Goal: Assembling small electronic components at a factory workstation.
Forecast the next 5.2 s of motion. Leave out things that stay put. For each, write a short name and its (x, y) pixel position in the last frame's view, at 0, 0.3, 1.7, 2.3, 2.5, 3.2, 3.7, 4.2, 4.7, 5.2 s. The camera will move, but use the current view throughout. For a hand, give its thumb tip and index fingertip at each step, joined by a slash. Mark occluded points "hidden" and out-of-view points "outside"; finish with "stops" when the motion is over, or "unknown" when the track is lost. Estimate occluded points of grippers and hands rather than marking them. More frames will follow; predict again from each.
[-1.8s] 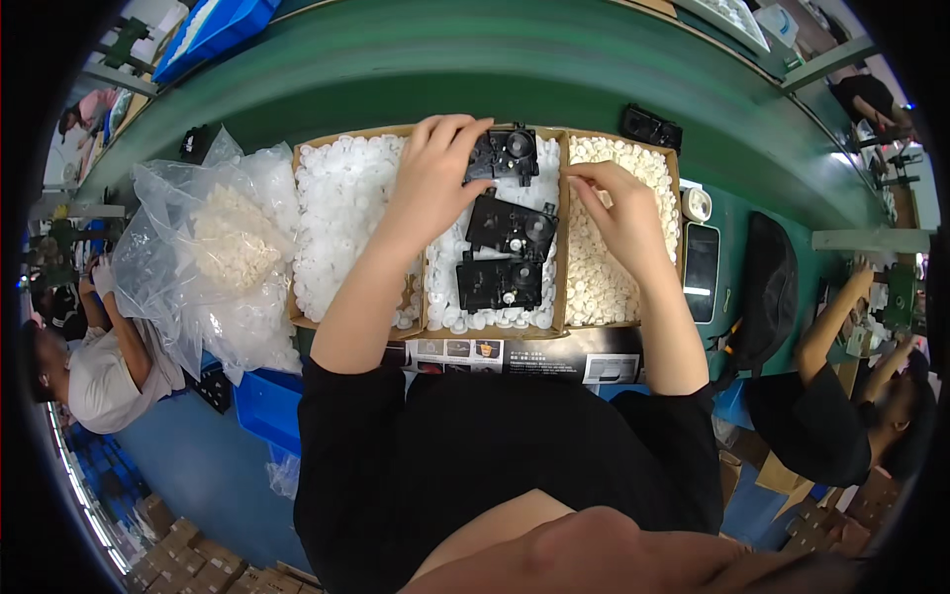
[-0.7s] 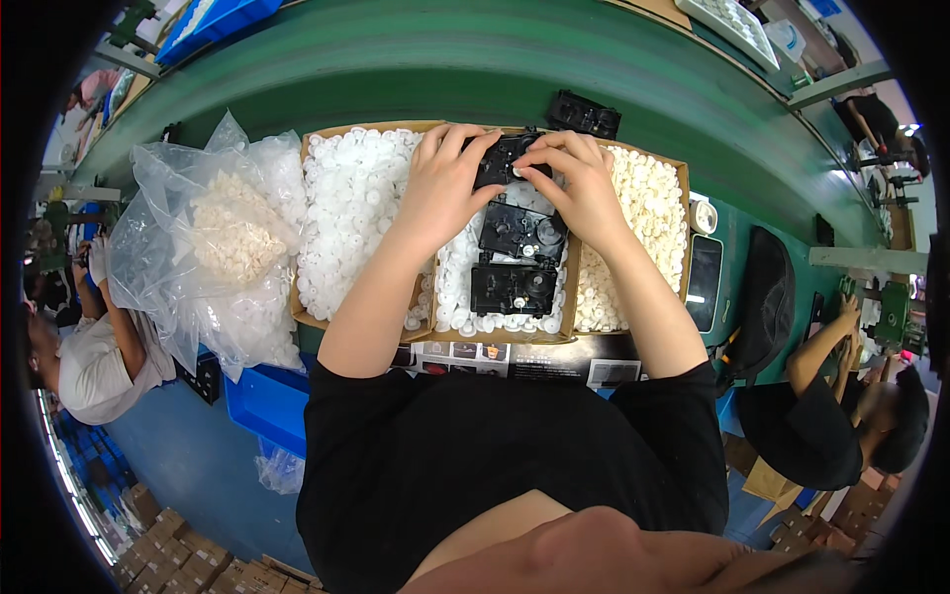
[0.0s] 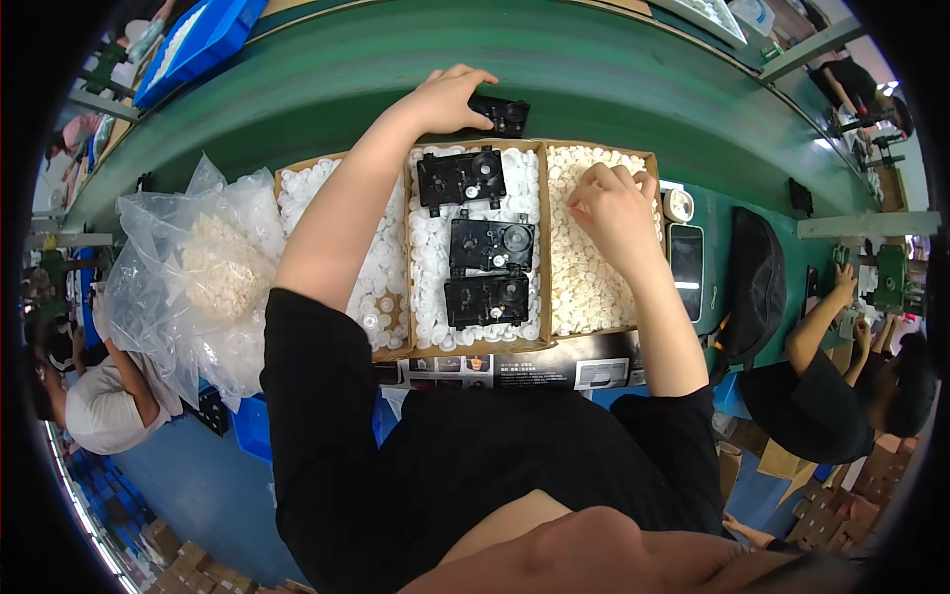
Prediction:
black plastic housing: (460, 178) (460, 178) (460, 178) (460, 178) (460, 178) (460, 178) (460, 178) (470, 178) (449, 137) (373, 93)
black plastic housing: (497, 114) (487, 106) (582, 173) (574, 174) stops
left hand: (486, 126)/(490, 82) (481, 127)/(483, 87) (562, 198)/(571, 144) (374, 218)/(379, 192) (363, 245)/(366, 228) (378, 247)/(383, 234) (443, 180)/(450, 155) (467, 181)/(472, 155) (456, 172)/(445, 107) (407, 161)/(398, 143)
right hand: (577, 207)/(580, 203) (576, 210)/(576, 203) (582, 187)/(589, 179) (528, 195)/(535, 190) (532, 195)/(540, 192) (488, 180)/(490, 174) (502, 173)/(501, 161) (585, 199)/(587, 189) (546, 199)/(547, 190) (491, 192)/(491, 188)

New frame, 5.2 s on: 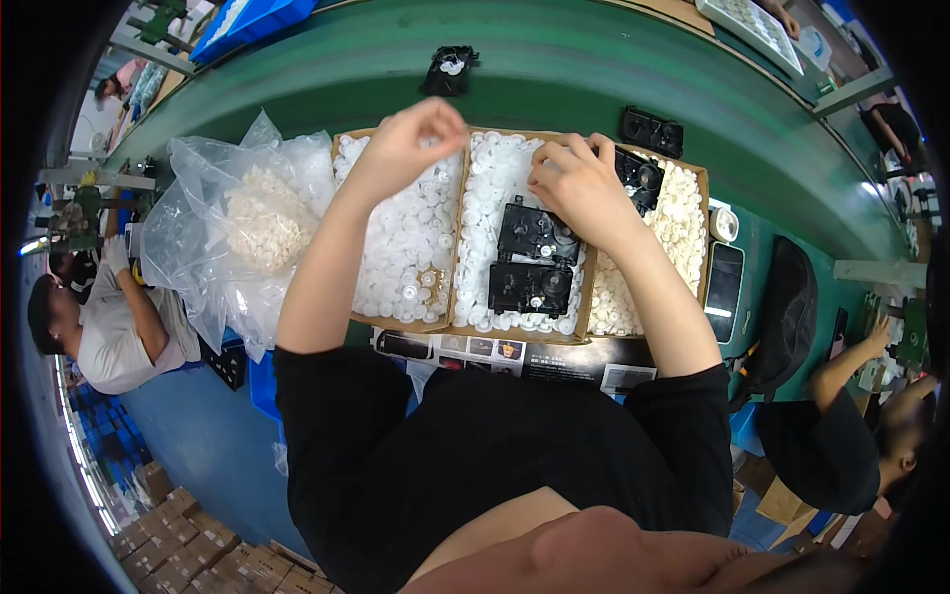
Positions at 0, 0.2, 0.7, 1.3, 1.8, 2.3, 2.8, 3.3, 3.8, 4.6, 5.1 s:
black plastic housing: (539, 235) (539, 235) (539, 235) (539, 235) (539, 235) (547, 241) (549, 190) (241, 119) stops
black plastic housing: (652, 132) (652, 132) (652, 132) (652, 132) (652, 132) (652, 132) (652, 132) (408, 100) (491, 129) (520, 194) (524, 193)
left hand: (464, 143)/(456, 125) (425, 220)/(427, 206) (423, 224)/(435, 208) (439, 209)/(445, 195) (532, 235)/(545, 219) (531, 249)/(551, 220) (532, 218)/(546, 159) (405, 128)/(422, 82) (522, 160)/(482, 96) (508, 224)/(521, 167) (513, 225)/(524, 169)
right hand: (543, 185)/(543, 181) (549, 196)/(543, 190) (567, 250)/(563, 241) (545, 252)/(542, 241) (581, 243)/(581, 226) (621, 241)/(624, 227) (618, 258)/(620, 250) (616, 259)/(617, 252) (621, 249)/(624, 243) (564, 223)/(563, 212) (540, 223)/(538, 210)

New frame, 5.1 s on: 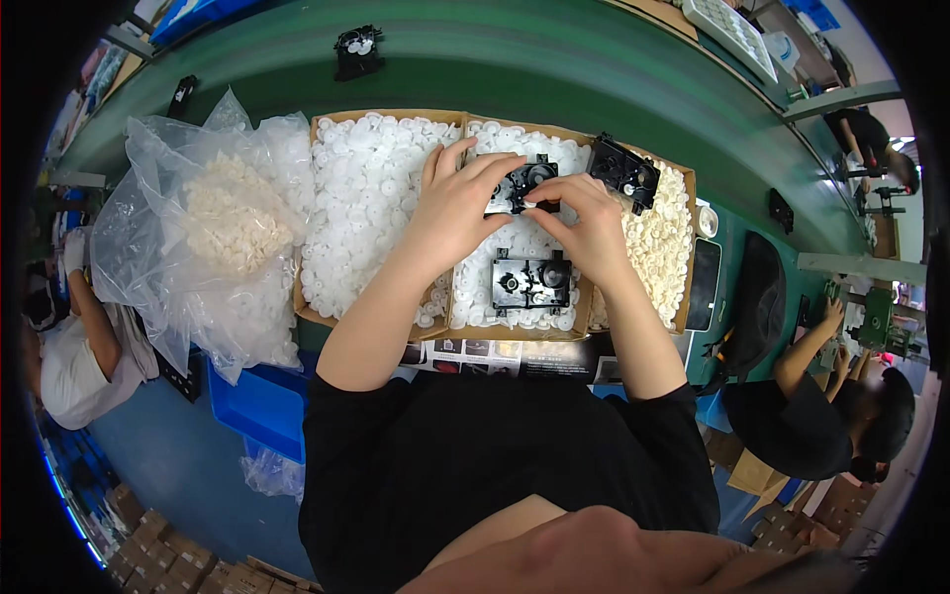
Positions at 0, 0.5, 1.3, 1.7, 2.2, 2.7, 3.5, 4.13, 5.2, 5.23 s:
black plastic housing: (521, 187) (519, 181) (512, 183) (512, 183) (512, 183) (512, 183) (512, 183) (511, 186) (429, 75) (429, 75)
left hand: (507, 219)/(523, 162) (507, 212)/(519, 157) (411, 253)/(427, 236) (417, 252)/(434, 228) (411, 253)/(429, 229) (509, 191)/(520, 176) (512, 188)/(524, 174) (502, 206)/(525, 176) (405, 208)/(418, 190) (404, 209)/(418, 193)
right hand: (537, 219)/(537, 205) (524, 227)/(525, 217) (527, 234)/(525, 230) (529, 196)/(531, 189) (570, 209)/(570, 195) (609, 237)/(610, 222) (600, 249)/(600, 235) (594, 238)/(595, 226) (557, 261)/(557, 250) (554, 270)/(553, 259)

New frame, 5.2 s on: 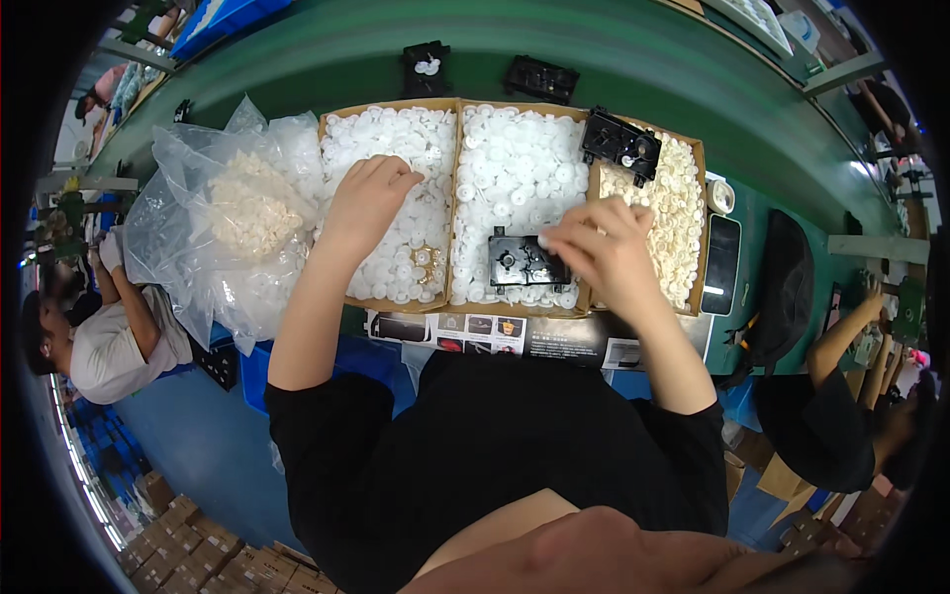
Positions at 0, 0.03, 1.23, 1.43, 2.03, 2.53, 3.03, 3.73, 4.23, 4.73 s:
black plastic housing: (528, 260) (528, 260) (528, 260) (528, 260) (528, 260) (528, 260) (542, 254) (425, 29) stops
black plastic housing: (542, 79) (542, 79) (542, 79) (542, 79) (542, 79) (542, 79) (542, 79) (542, 79) (515, 72) (488, 66)
left hand: (412, 194)/(424, 176) (412, 195)/(423, 178) (521, 250)/(530, 236) (523, 252)/(531, 238) (526, 262)/(538, 248) (526, 259)/(539, 246) (526, 268)/(540, 249) (446, 53)/(418, 24) (290, 96)/(292, 89) (466, 93)/(490, 58)
right hand: (559, 238)/(558, 226) (556, 247)/(554, 236) (537, 275)/(533, 264) (540, 275)/(535, 263) (569, 265)/(570, 250) (601, 255)/(605, 238) (608, 255)/(611, 240) (610, 256)/(611, 245) (612, 267)/(613, 263) (608, 261)/(610, 258)

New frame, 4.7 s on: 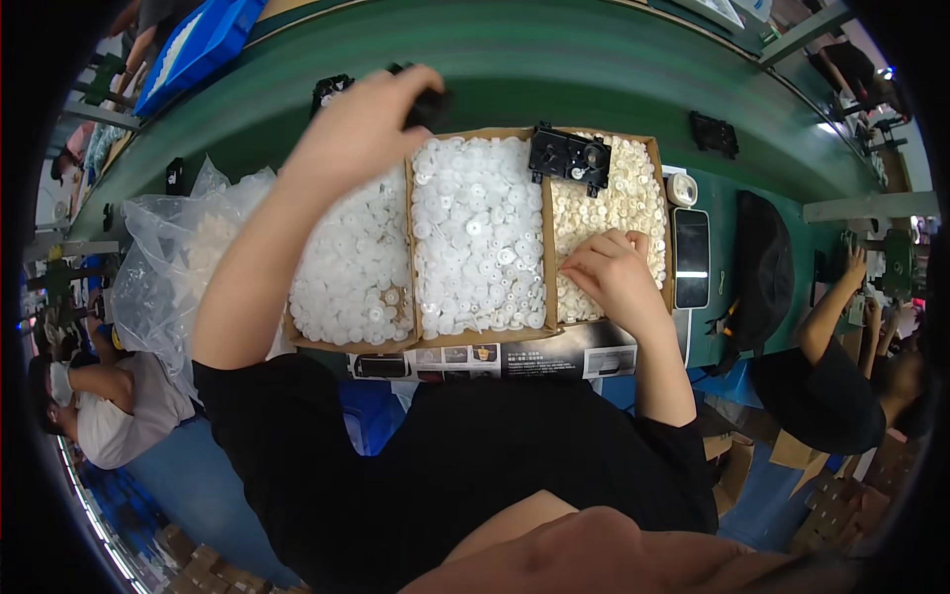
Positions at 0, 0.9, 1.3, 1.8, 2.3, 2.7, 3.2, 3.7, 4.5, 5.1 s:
black plastic housing: (422, 101) (482, 203) (479, 204) (471, 202) (471, 202) (471, 202) (471, 202) (484, 212) (201, 191) (201, 191)
black plastic housing: (712, 134) (712, 134) (712, 134) (712, 134) (712, 134) (712, 134) (712, 134) (712, 134) (413, 104) (484, 217)
left hand: (406, 131)/(424, 91) (469, 229)/(484, 177) (472, 227)/(483, 175) (385, 256)/(388, 234) (385, 268)/(390, 259) (394, 250)/(396, 237) (467, 205)/(474, 188) (482, 216)/(491, 194) (416, 121)/(407, 77) (485, 238)/(486, 182)
right hand: (572, 273)/(574, 269) (506, 217)/(509, 212) (497, 222)/(497, 216) (512, 243)/(510, 240) (499, 228)/(500, 220) (488, 211)/(488, 202) (496, 218)/(494, 207) (567, 215)/(566, 204) (570, 251)/(573, 242) (536, 235)/(539, 227)

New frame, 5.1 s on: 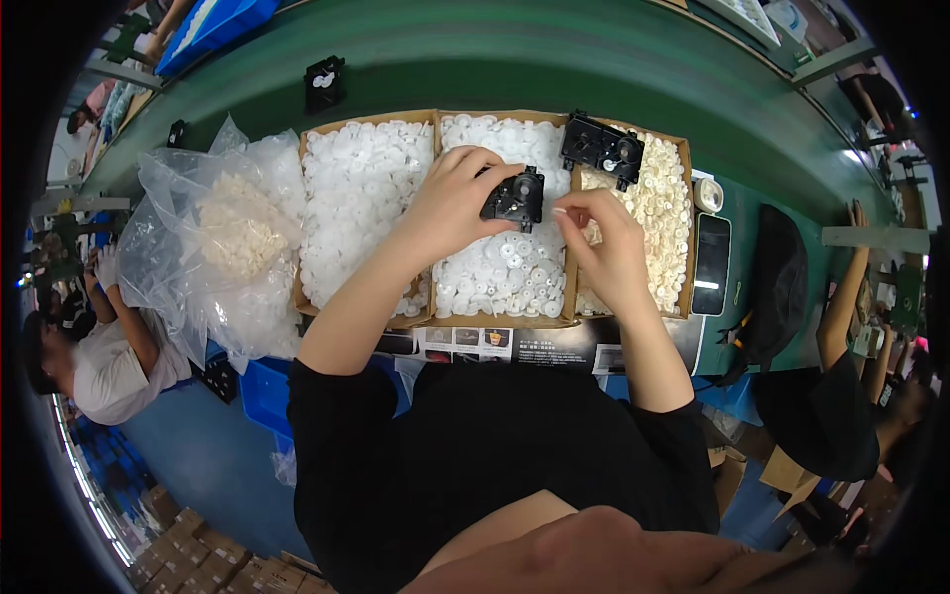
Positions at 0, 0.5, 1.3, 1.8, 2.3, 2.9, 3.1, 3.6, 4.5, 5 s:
black plastic housing: (511, 198) (508, 198) (504, 198) (504, 198) (504, 198) (504, 198) (504, 198) (504, 198) (510, 90) (458, 65)
right hand: (561, 222)/(565, 214) (522, 220)/(520, 208) (500, 294)/(500, 285) (498, 301)/(500, 296) (514, 291)/(513, 279) (515, 220)/(509, 192) (519, 221)/(510, 198) (575, 222)/(579, 195) (597, 240)/(599, 226) (555, 231)/(559, 225)

